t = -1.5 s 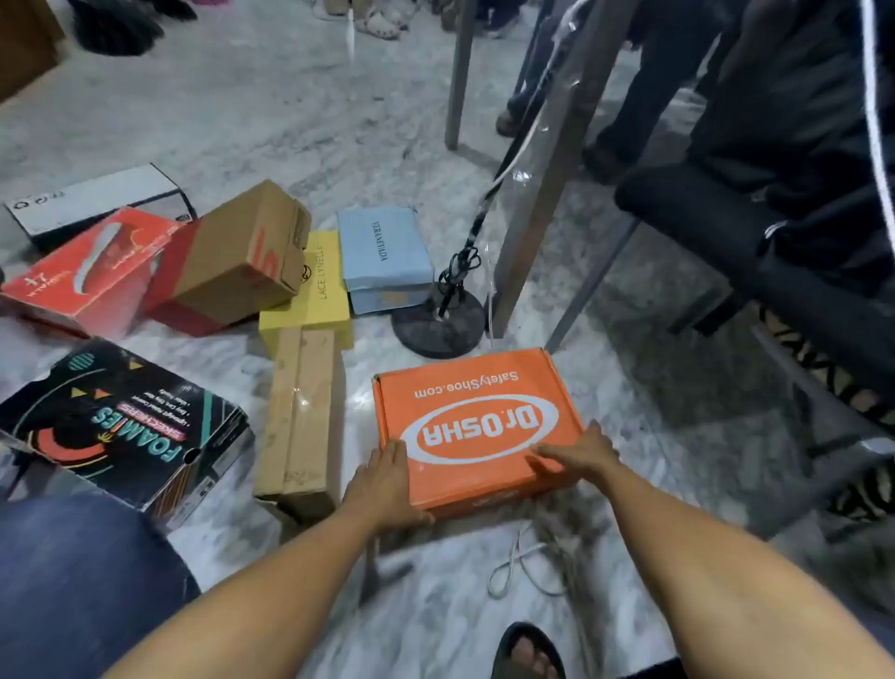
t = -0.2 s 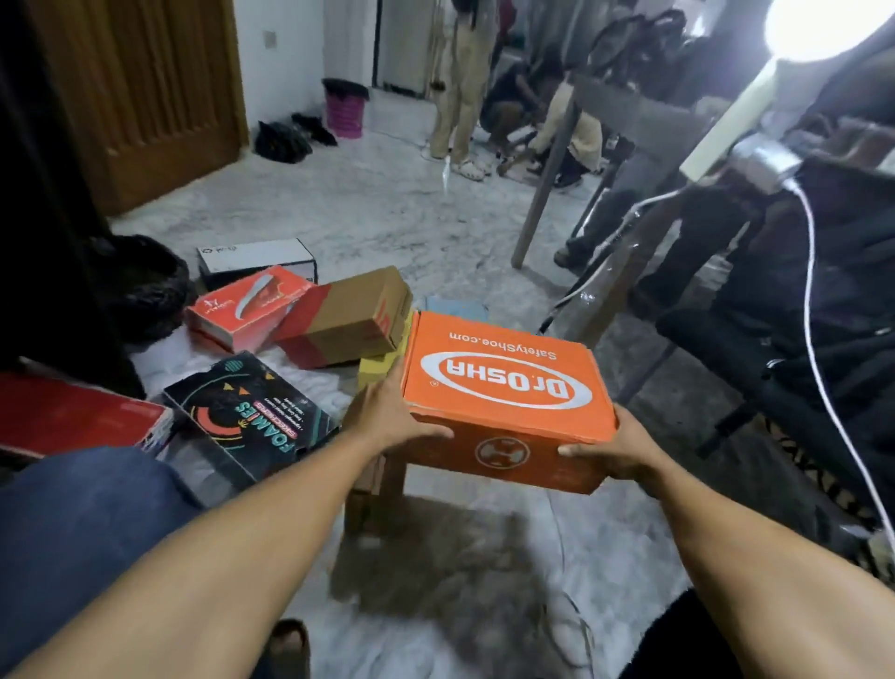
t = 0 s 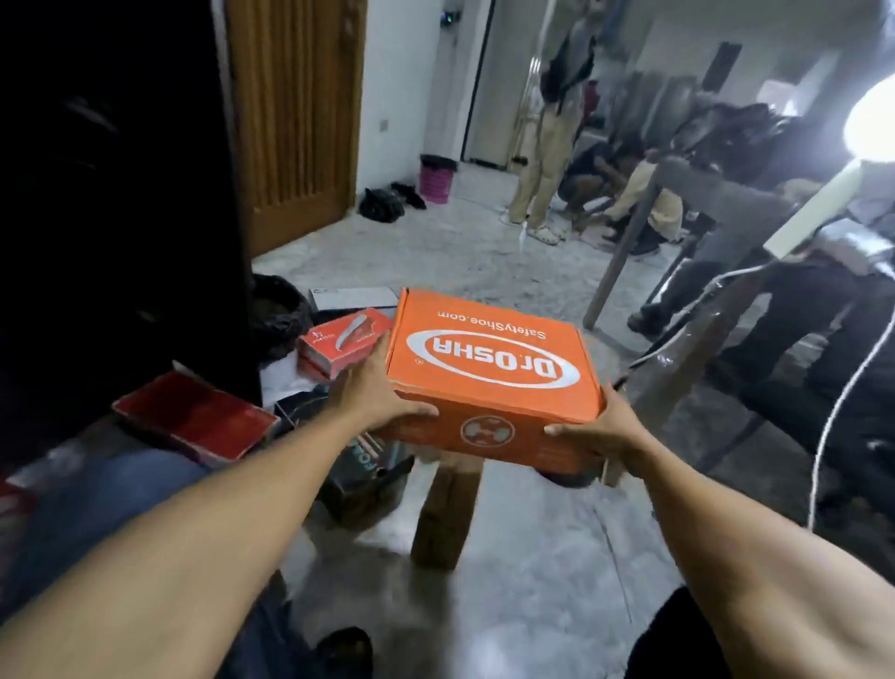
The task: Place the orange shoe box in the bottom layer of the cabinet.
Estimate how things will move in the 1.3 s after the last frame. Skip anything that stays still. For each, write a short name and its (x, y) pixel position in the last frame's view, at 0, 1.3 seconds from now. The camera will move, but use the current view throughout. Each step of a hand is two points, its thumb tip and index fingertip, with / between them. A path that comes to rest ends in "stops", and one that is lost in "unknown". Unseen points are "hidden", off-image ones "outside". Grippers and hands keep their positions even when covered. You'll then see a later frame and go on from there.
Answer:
orange Dr. OSHA shoe box: (492, 378) outside
left hand: (443, 413)/(402, 333) outside
right hand: (551, 429)/(572, 390) (135, 372)/(129, 311)

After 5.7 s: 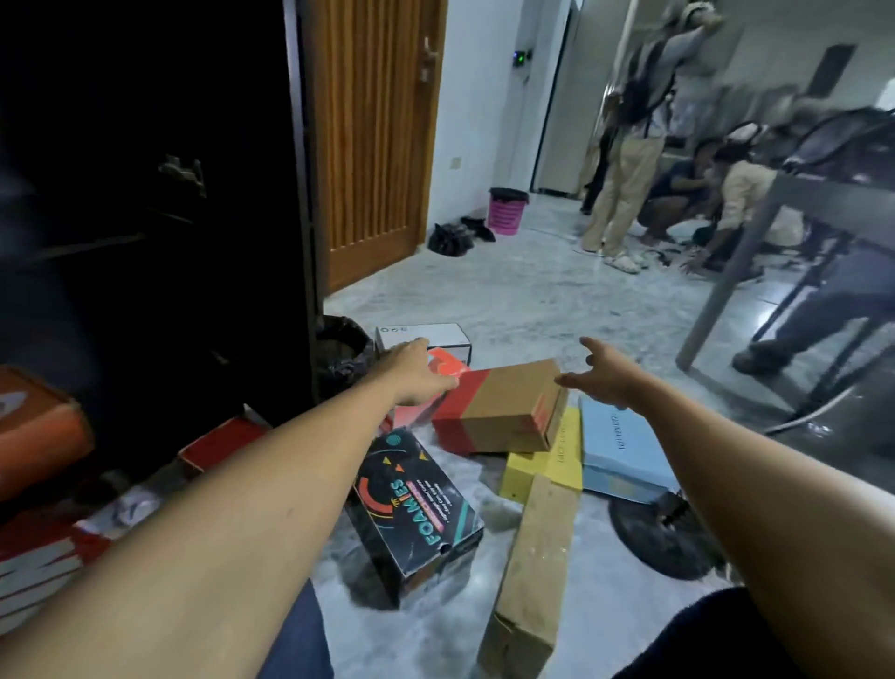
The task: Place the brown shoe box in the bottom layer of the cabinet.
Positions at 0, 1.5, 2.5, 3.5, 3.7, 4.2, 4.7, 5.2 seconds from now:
brown and red Skechers Performance shoe box: (501, 407) (505, 364) (463, 396) (469, 357) (478, 313) (353, 188) (105, 315) (8, 405)
left hand: (461, 379)/(425, 344) (512, 388)/(495, 357) (467, 387)/(458, 358) (421, 352)/(399, 319) (441, 329)/(390, 274) (261, 203)/(84, 47) outside outside
right hand: (554, 375)/(583, 334) (541, 364)/(531, 364) (471, 409)/(480, 412) (505, 392)/(523, 360) (520, 352)/(540, 313) (449, 273)/(487, 194) (191, 347)/(237, 288) (104, 402)/(107, 362)

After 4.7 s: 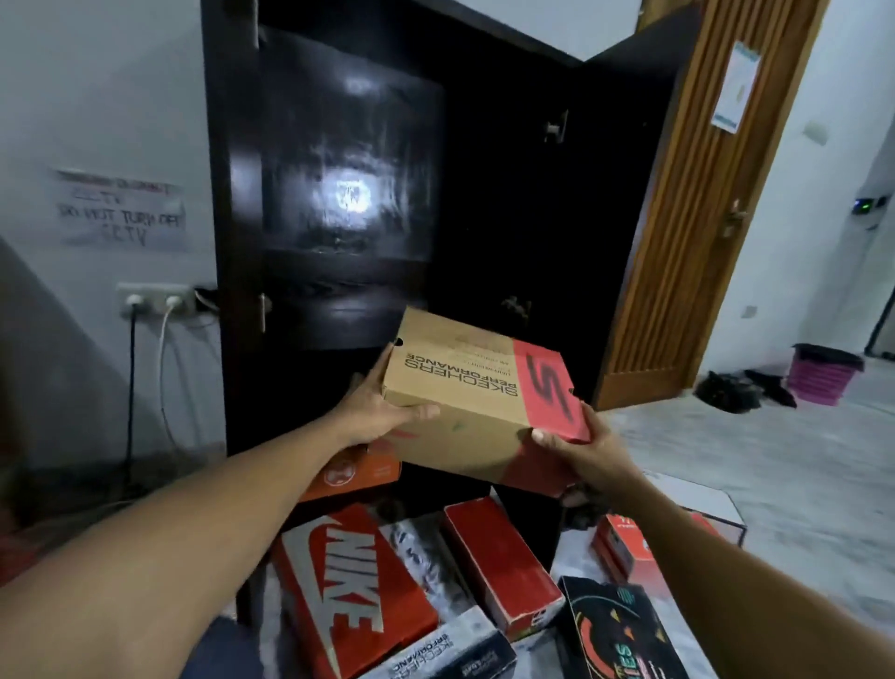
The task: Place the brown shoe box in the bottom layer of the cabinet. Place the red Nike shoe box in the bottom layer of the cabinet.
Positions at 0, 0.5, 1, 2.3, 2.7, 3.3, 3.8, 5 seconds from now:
brown and red Skechers Performance shoe box: (482, 399) (389, 424) (352, 426) (343, 427) stops
red Nike shoe box: (352, 588) (352, 588) (352, 588) (352, 588) (352, 588) (355, 582) (376, 589) (406, 483)
left hand: (442, 409)/(397, 338) (358, 459)/(323, 413) (313, 455)/(284, 443) unknown
right hand: (531, 436)/(556, 402) (430, 449)/(439, 422) (390, 435)/(415, 431) (370, 463)/(378, 423) (391, 492)/(400, 469) (369, 636)/(393, 635) (419, 659)/(443, 586) (452, 514)/(464, 476)

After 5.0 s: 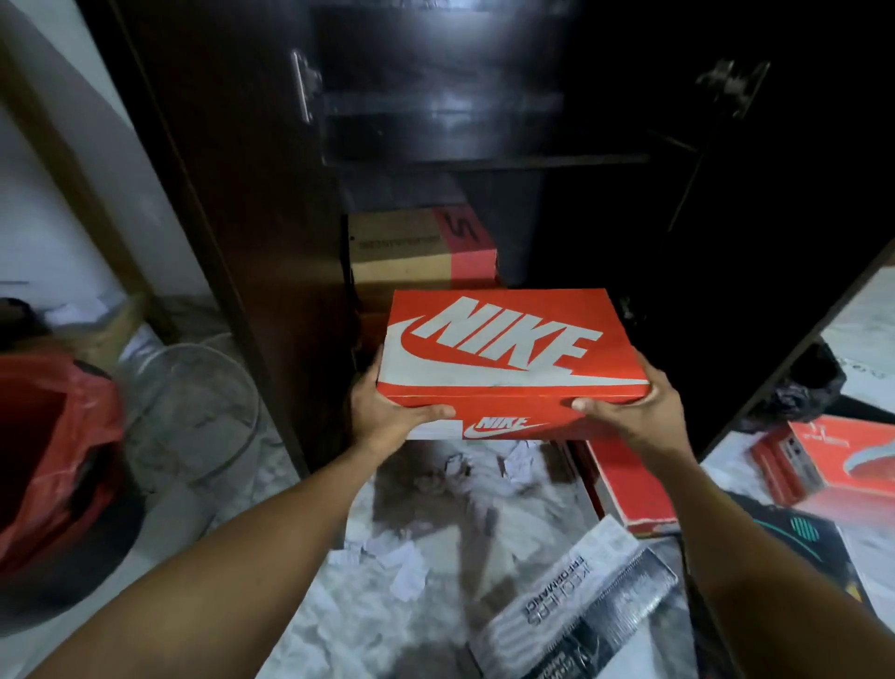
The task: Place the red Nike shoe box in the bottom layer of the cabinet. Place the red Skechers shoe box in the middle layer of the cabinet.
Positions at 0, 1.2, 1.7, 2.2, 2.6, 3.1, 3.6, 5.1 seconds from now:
red Nike shoe box: (510, 358) (431, 219) (428, 217) (416, 220) stops
red and white Skechers Arch Fit shoe box: (629, 487) (629, 487) (629, 487) (629, 487) (629, 487) (629, 487) (629, 487) (636, 415)
left hand: (454, 408)/(411, 357) (414, 262)/(365, 225) (405, 255)/(361, 211) (454, 274)/(412, 237) (558, 305)/(507, 247) (684, 508)/(632, 406) (621, 545)/(596, 467) (550, 415)/(533, 353)
right hand: (574, 411)/(598, 361) (475, 232)/(519, 210) (477, 245)/(513, 208) (546, 286)/(582, 258) (732, 341)/(793, 285) (773, 634)/(837, 569) (755, 646)/(776, 603) (626, 497)/(675, 468)

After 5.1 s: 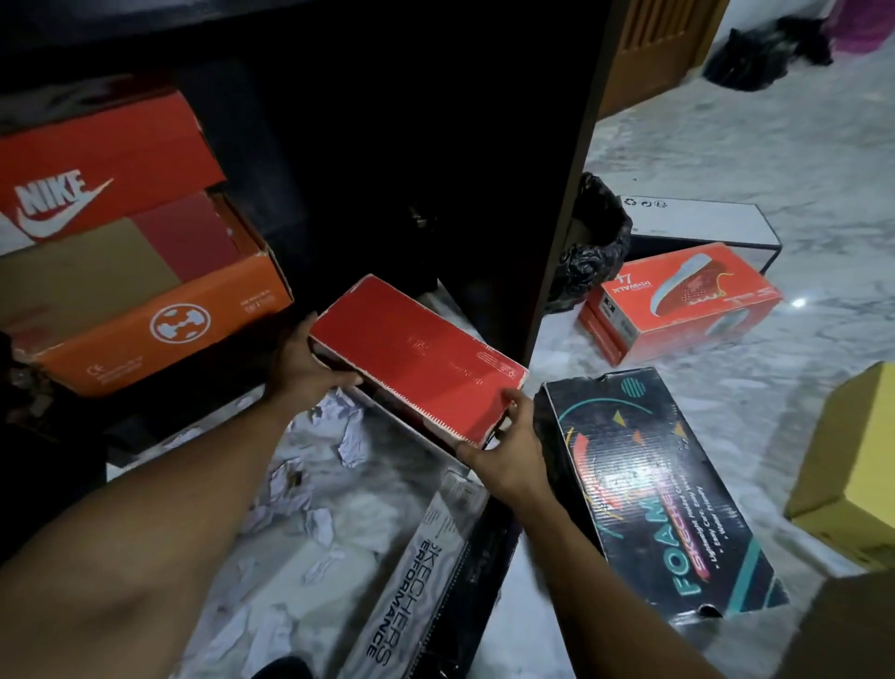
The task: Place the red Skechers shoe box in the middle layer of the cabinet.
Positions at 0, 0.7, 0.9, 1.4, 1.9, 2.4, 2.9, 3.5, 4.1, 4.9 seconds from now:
red and white Skechers Arch Fit shoe box: (417, 367) (349, 411) (349, 422) (354, 412) (357, 404) (357, 393) (229, 103) outside outside outside
left hand: (362, 382)/(320, 313) (292, 426)/(239, 404) (301, 455)/(261, 421) (306, 467)/(256, 444) (293, 416)/(255, 400) (318, 417)/(247, 377) (99, 145)/outside outside outside outside
right hand: (458, 449)/(500, 391) (422, 470)/(451, 377) (429, 461)/(440, 397) (429, 451)/(459, 419) (430, 436)/(455, 371) (418, 418)/(460, 357) (359, 189)/(432, 67) outside outside outside

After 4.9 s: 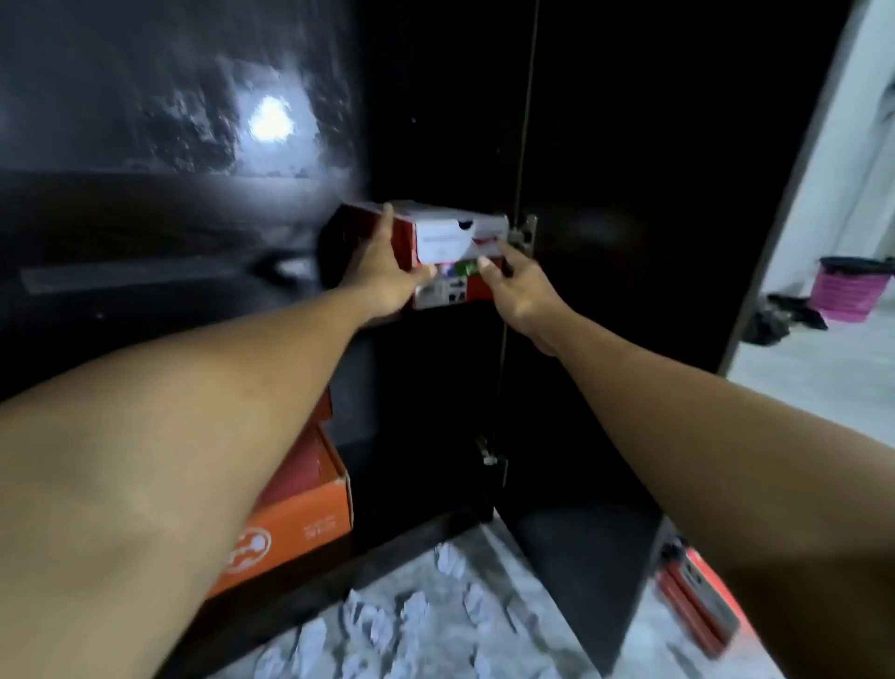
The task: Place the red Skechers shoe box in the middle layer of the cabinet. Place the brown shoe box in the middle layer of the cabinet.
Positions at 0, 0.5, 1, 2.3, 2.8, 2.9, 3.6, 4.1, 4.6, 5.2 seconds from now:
plain brown shoe box with diamond logo: hidden outside outside outside outside outside outside outside outside (545, 445)
left hand: (434, 269)/(383, 205) (527, 412)/(438, 300) unknown
right hand: (482, 263)/(487, 252) (704, 377)/(719, 328) unknown

